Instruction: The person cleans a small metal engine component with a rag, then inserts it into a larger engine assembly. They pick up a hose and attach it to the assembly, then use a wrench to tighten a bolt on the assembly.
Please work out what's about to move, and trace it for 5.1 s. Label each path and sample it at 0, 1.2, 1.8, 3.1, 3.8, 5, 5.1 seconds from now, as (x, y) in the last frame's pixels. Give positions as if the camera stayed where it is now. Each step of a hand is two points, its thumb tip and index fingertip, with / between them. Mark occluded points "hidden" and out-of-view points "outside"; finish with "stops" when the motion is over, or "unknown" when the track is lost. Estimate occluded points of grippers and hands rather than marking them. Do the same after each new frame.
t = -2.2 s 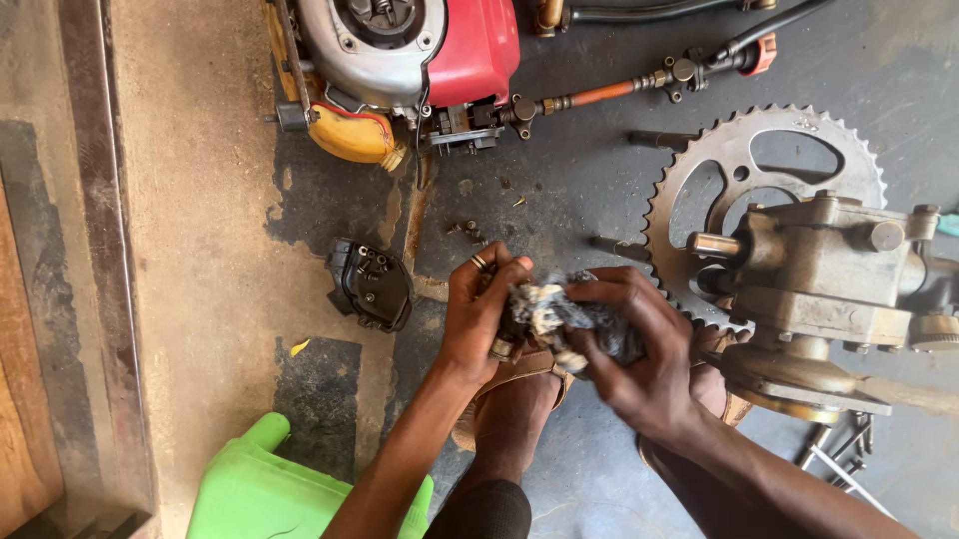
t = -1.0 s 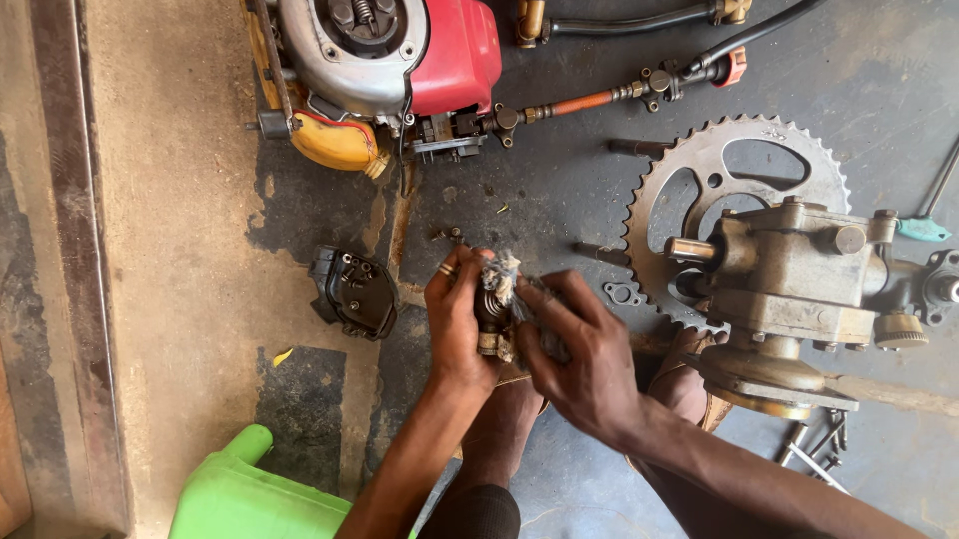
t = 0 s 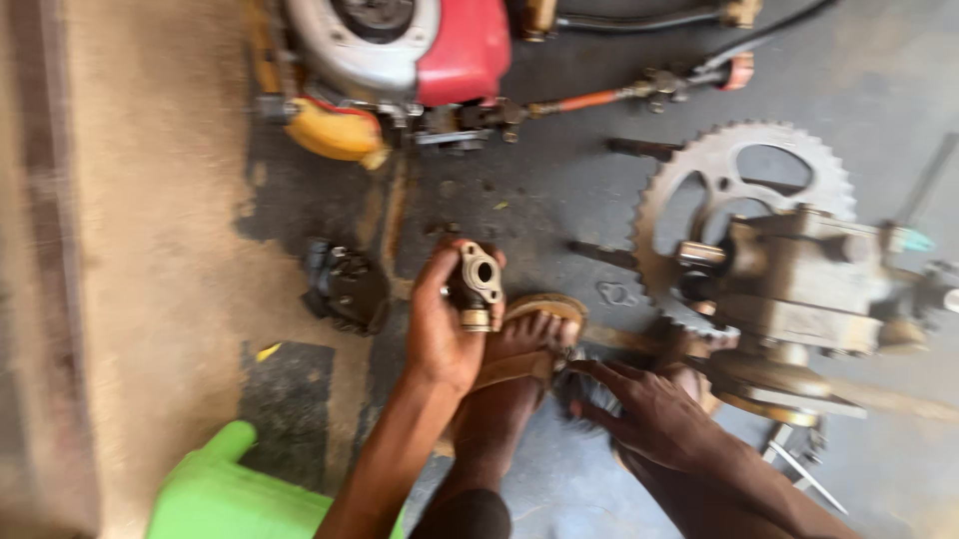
small flanged metal engine component: (475, 284) (532, 318) (535, 335) (513, 333) (523, 336) (520, 330) (520, 324)
dirty blue-gray rag: (581, 395) (554, 473) (560, 491) (571, 398) (580, 368) (565, 382) (568, 376)
left hand: (446, 249)/(461, 249) (516, 292)/(522, 293) (535, 313)/(531, 303) (523, 312)/(511, 305) (538, 317)/(526, 309) (522, 302)/(517, 302) (518, 301)/(514, 302)
right hand: (585, 409)/(575, 363) (589, 486)/(544, 440) (595, 488)/(550, 472) (561, 374)/(569, 361) (558, 335)/(563, 317) (561, 350)/(559, 338) (569, 345)/(566, 330)

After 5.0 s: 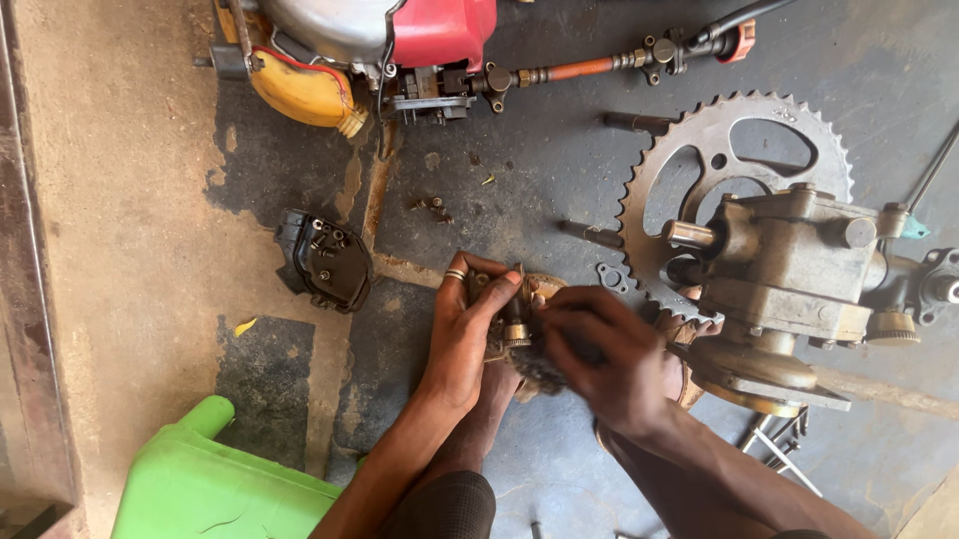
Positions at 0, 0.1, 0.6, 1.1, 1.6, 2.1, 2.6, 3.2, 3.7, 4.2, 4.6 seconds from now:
small flanged metal engine component: (506, 305) (507, 299) (502, 316) (494, 312) (495, 317) (487, 319) (490, 329) (482, 335) (490, 331) (486, 301) (470, 300)
dirty blue-gray rag: (551, 359) (555, 353) (556, 351) (527, 352) (590, 299) (553, 318) (566, 297) (563, 328) (544, 330) (545, 340) (544, 344)
left hand: (509, 277)/(505, 277) (505, 275)/(501, 276) (507, 279)/(503, 287) (508, 280)/(501, 289) (493, 281)/(487, 294) (487, 281)/(502, 304) (491, 286)/(513, 293) (485, 292)/(507, 311) (491, 288)/(490, 290) (484, 264)/(478, 274) (466, 254)/(457, 272)
right hand: (549, 327)/(546, 314) (557, 321)/(554, 306) (565, 318)/(561, 305) (523, 337)/(522, 322) (538, 344)/(522, 338) (560, 335)/(550, 318) (519, 361)/(502, 352) (547, 316)/(572, 281) (517, 321)/(520, 293) (523, 327)/(527, 305) (557, 316)/(562, 289)

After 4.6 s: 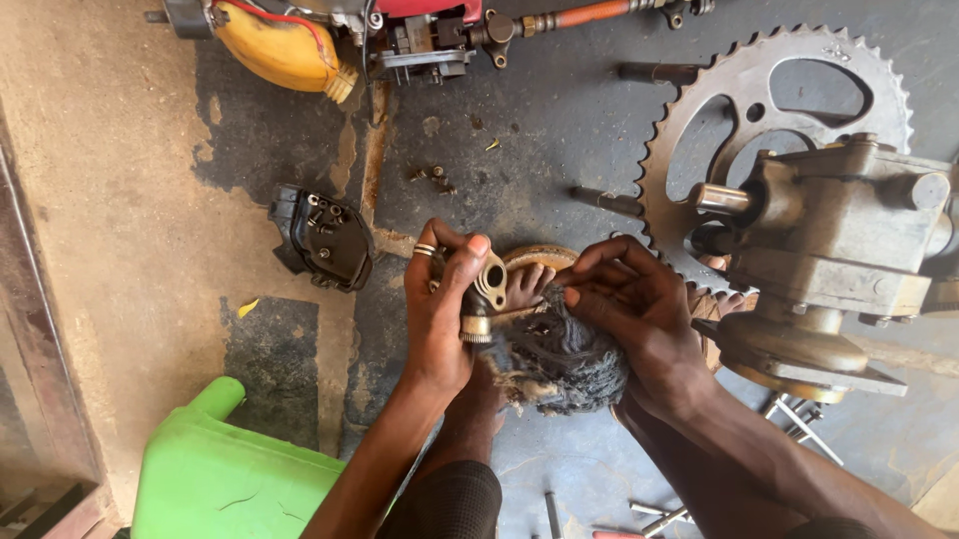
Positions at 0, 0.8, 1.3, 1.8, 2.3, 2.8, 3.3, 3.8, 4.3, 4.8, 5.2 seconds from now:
small flanged metal engine component: (479, 292) (491, 302) (486, 298) (455, 300) (500, 292) (520, 293) (520, 292) (513, 298) (509, 304) (513, 302) (567, 275)
dirty blue-gray rag: (560, 355) (571, 349) (568, 359) (575, 391) (572, 474) stops
thin oval flange gasket: (626, 258) (626, 258) (626, 258) (626, 258) (593, 274) (561, 290) (540, 290) (533, 295) (534, 301) (543, 297) (610, 269)
left hand: (475, 243)/(465, 261) (526, 268)/(512, 286) (511, 265)/(508, 283) (432, 249)/(454, 262) (491, 271)/(492, 267) (526, 296)/(515, 271) (523, 291)/(522, 253) (511, 300)/(526, 261) (542, 343)/(533, 278) (547, 323)/(537, 273) (613, 288)/(589, 242)
right hand: (574, 308)/(579, 279) (560, 308)/(560, 293) (546, 339)/(548, 325) (585, 343)/(572, 336) (623, 288)/(640, 261) (576, 309)/(579, 278) (552, 317)/(551, 272) (549, 342)/(547, 278) (548, 351)/(545, 291) (547, 362)/(534, 298) outside/(680, 439)

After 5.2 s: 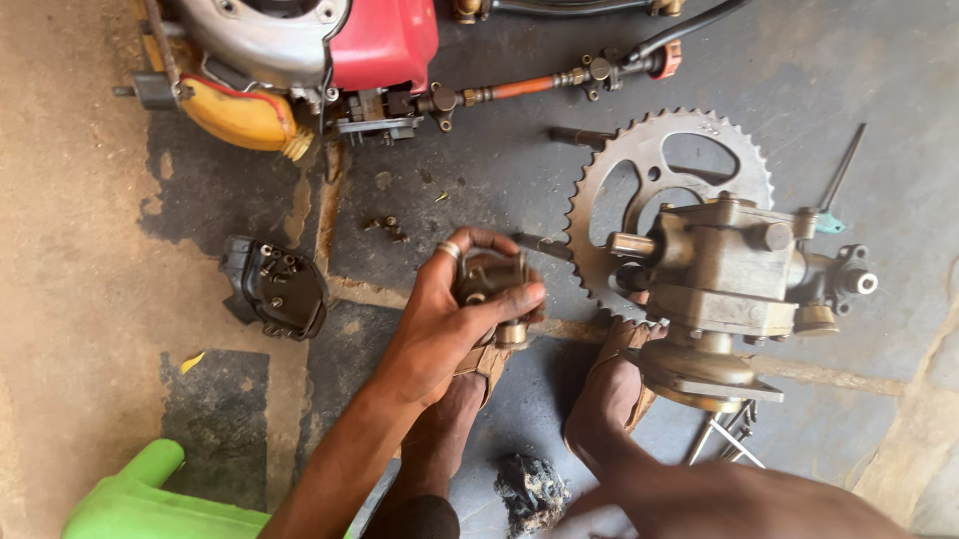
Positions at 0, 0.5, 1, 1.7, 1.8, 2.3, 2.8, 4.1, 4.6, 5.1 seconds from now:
small flanged metal engine component: (496, 287) (598, 238) (627, 221) (651, 219) (656, 220) (656, 211) (647, 210) (662, 213) (649, 218) (673, 208)
thin oval flange gasket: (524, 277) (614, 228) (627, 217) hidden hidden hidden hidden (639, 230) (629, 235) (644, 230)
left hand: (535, 295)/(514, 257) (621, 249)/(589, 209) (637, 225)/(607, 194) (653, 212)/(614, 206) (658, 216)/(619, 205) (653, 226)/(628, 216) (643, 227)/(626, 215) (658, 242)/(647, 212) (644, 249)/(633, 214) (664, 251)/(647, 209)
right hand: (649, 516)/(607, 426) (715, 424)/(772, 201) (713, 412)/(733, 208) (675, 407)/(722, 201) (671, 410)/(715, 209) (665, 413)/(707, 206) (670, 408)/(711, 201) (667, 404)/(704, 212) (669, 410)/(693, 216) (671, 415)/(691, 224)

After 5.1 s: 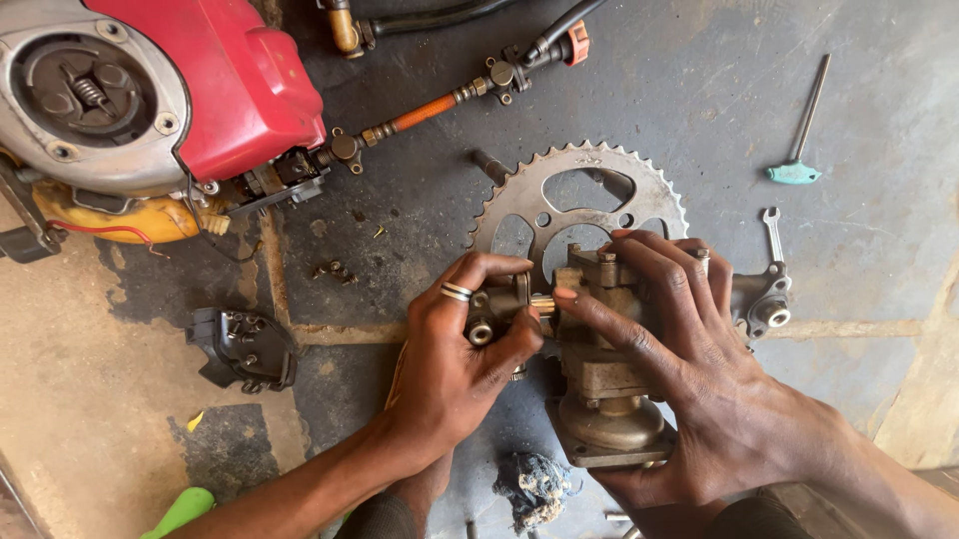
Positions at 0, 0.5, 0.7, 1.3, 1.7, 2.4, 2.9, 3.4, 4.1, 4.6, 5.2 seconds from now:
small flanged metal engine component: (499, 311) (501, 312) (499, 314) (524, 302) (501, 338) (501, 338) (501, 338) (506, 345) (523, 338) stops
thin oval flange gasket: (527, 293) (526, 297) (524, 299) (549, 285) hidden hidden hidden hidden hidden hidden hidden
left hand: (543, 320)/(523, 274) (541, 316)/(524, 275) (540, 317)/(527, 283) (548, 313)/(541, 285) (206, 395)/(326, 291) outside/(436, 506) (406, 524)/(404, 515) (495, 341)/(495, 298) (535, 289)/(538, 303) stops
right hand: (596, 474)/(559, 292) (596, 472)/(563, 304) (595, 476)/(563, 302) (600, 477)/(572, 305) (595, 509)/(567, 327) (543, 455)/(564, 292) (619, 483)/(572, 297) (615, 484)/(571, 309) (600, 481)/(573, 313) (603, 489)/(564, 324) (604, 491)/(562, 328)

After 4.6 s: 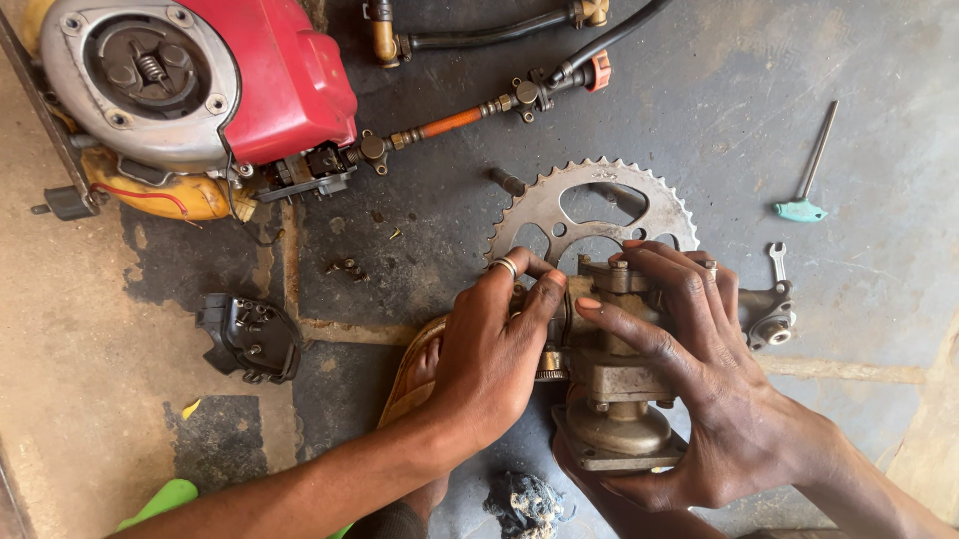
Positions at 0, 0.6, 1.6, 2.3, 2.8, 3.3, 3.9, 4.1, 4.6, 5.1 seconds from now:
small flanged metal engine component: (542, 323) (543, 327) (532, 325) (502, 300) stops
left hand: (556, 275)/(553, 293) (561, 279)/(557, 293) (532, 304)/(518, 276) (514, 455)/(512, 453) (517, 517)/(525, 510) (513, 524)/(526, 527) (510, 534)/(521, 524) (512, 533)/(525, 525) (519, 530)/(528, 528) (516, 527)/(517, 526)
right hand: (611, 478)/(588, 308) (613, 480)/(586, 311) (604, 477)/(576, 314) (594, 460)/(600, 342) (578, 510)/(558, 459) (551, 514)/(550, 497) outside outside outside/(556, 536) outside/(531, 529)

